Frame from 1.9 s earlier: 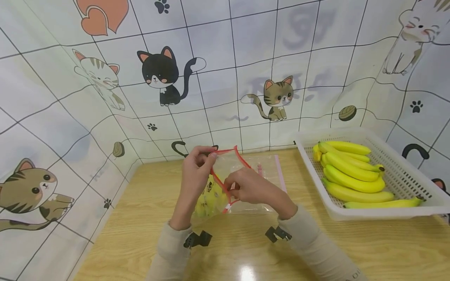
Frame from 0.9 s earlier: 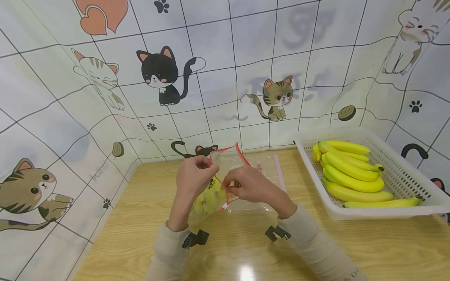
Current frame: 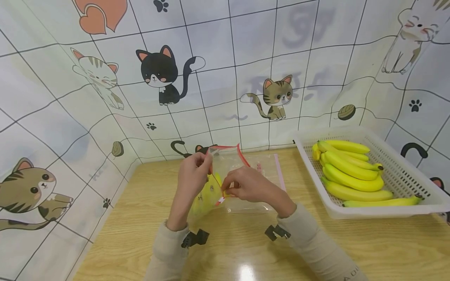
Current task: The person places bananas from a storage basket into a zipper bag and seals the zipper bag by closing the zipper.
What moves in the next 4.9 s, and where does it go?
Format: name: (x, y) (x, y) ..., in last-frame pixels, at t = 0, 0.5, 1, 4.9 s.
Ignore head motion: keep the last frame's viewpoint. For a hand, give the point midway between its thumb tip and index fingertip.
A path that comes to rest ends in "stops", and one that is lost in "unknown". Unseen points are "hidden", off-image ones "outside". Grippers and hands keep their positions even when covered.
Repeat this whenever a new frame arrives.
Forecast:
right hand: (227, 194) (229, 196) (232, 194) (373, 166)

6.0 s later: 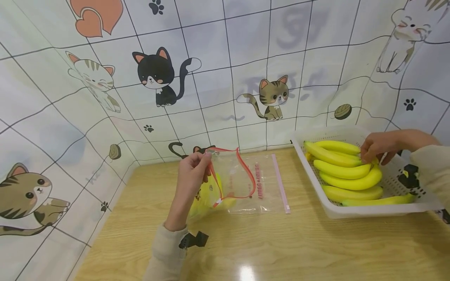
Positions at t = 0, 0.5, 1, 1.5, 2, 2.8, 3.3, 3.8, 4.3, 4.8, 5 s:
cartoon-printed zipper bag with red zipper: (219, 183) (220, 181) (220, 180) (220, 180) (219, 182) (218, 182) (216, 183) (207, 191) (211, 190) stops
bunch of yellow bananas: (346, 168) (347, 167) (347, 166) (345, 165) (357, 165) (308, 144) (273, 158) (242, 170) (228, 173) (221, 178) (218, 176)

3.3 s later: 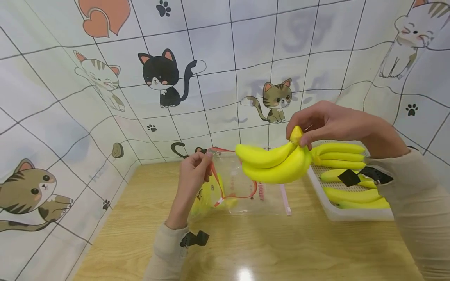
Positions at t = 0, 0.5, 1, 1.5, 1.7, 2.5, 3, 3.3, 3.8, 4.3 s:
cartoon-printed zipper bag with red zipper: (219, 184) (210, 192) (213, 191) (213, 193) (213, 192) (214, 195) (215, 194) (215, 190) (216, 191) (220, 196)
bunch of yellow bananas: (276, 161) (244, 172) (231, 175) (223, 179) (220, 177) (219, 182) (217, 184) (216, 181) (217, 184) (219, 183)
left hand: (214, 160) (214, 162) (215, 163) (219, 164) (219, 164) (219, 164) (213, 160) (208, 156) (206, 154) (212, 155)
right hand: (297, 142) (263, 159) (242, 167) (229, 171) (227, 176) (220, 187) (226, 176) (239, 158) (240, 174) (243, 166)

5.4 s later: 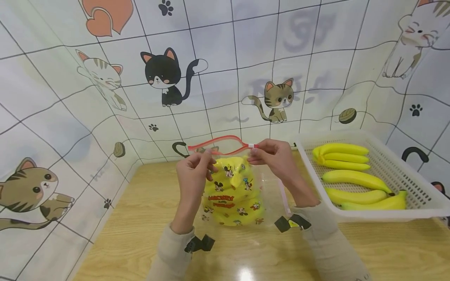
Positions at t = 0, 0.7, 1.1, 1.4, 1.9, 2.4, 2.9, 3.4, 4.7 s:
cartoon-printed zipper bag with red zipper: (231, 187) (232, 190) (236, 190) (236, 190) (238, 190) (241, 189) (246, 187) (250, 186) (245, 183)
bunch of yellow bananas: (231, 177) (232, 179) (234, 179) (234, 179) (235, 179) (238, 178) (241, 176) (243, 176) (240, 174)
left hand: (216, 156) (258, 146) (260, 150) (260, 152) (255, 152) (250, 154) (234, 153) (217, 156) (202, 153)
right hand: (255, 152) (256, 152) (261, 152) (262, 153) (266, 153) (270, 151) (279, 148) (284, 146) (285, 147)

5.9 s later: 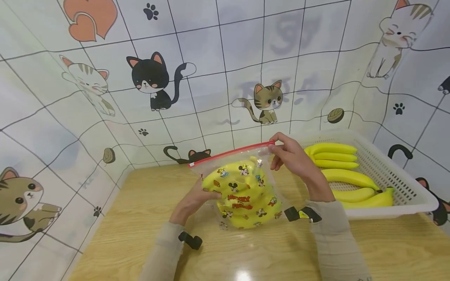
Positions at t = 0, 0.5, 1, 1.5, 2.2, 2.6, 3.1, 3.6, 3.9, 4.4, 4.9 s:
cartoon-printed zipper bag with red zipper: (240, 187) (223, 180) (195, 177) (172, 184) (155, 192) (151, 192) (147, 188) stops
bunch of yellow bananas: (235, 179) (219, 173) (193, 170) (172, 176) (159, 183) (155, 181) (152, 178) stops
clear zipper bag with pink zipper: (271, 181) (271, 181) (271, 181) (271, 181) (271, 181) (271, 181) (271, 181) (271, 181) (271, 181) (271, 181) (240, 188)
left hand: (225, 180) (211, 173) (184, 168) (161, 172) (147, 177) (170, 182) (161, 182) (190, 169) (237, 175) (274, 184) (277, 190)
right hand: (271, 148) (257, 157) (225, 174) (198, 188) (179, 200) (181, 201) (201, 185) (245, 167) (272, 158) (293, 151) (297, 152)

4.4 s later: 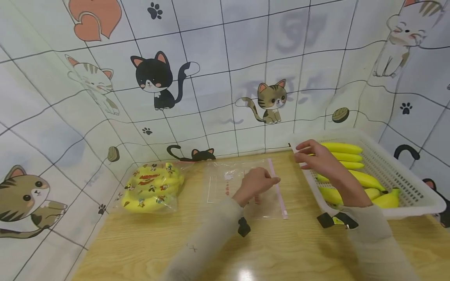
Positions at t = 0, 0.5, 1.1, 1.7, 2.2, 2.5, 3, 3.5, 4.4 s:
left hand: (277, 184) (281, 190) (275, 184) (264, 180) (254, 184) (251, 184) (242, 180) (248, 185) (217, 176)
right hand: (297, 151) (301, 152) (297, 155) (285, 160) (262, 172) (259, 176) (259, 183) (256, 187) (268, 188)

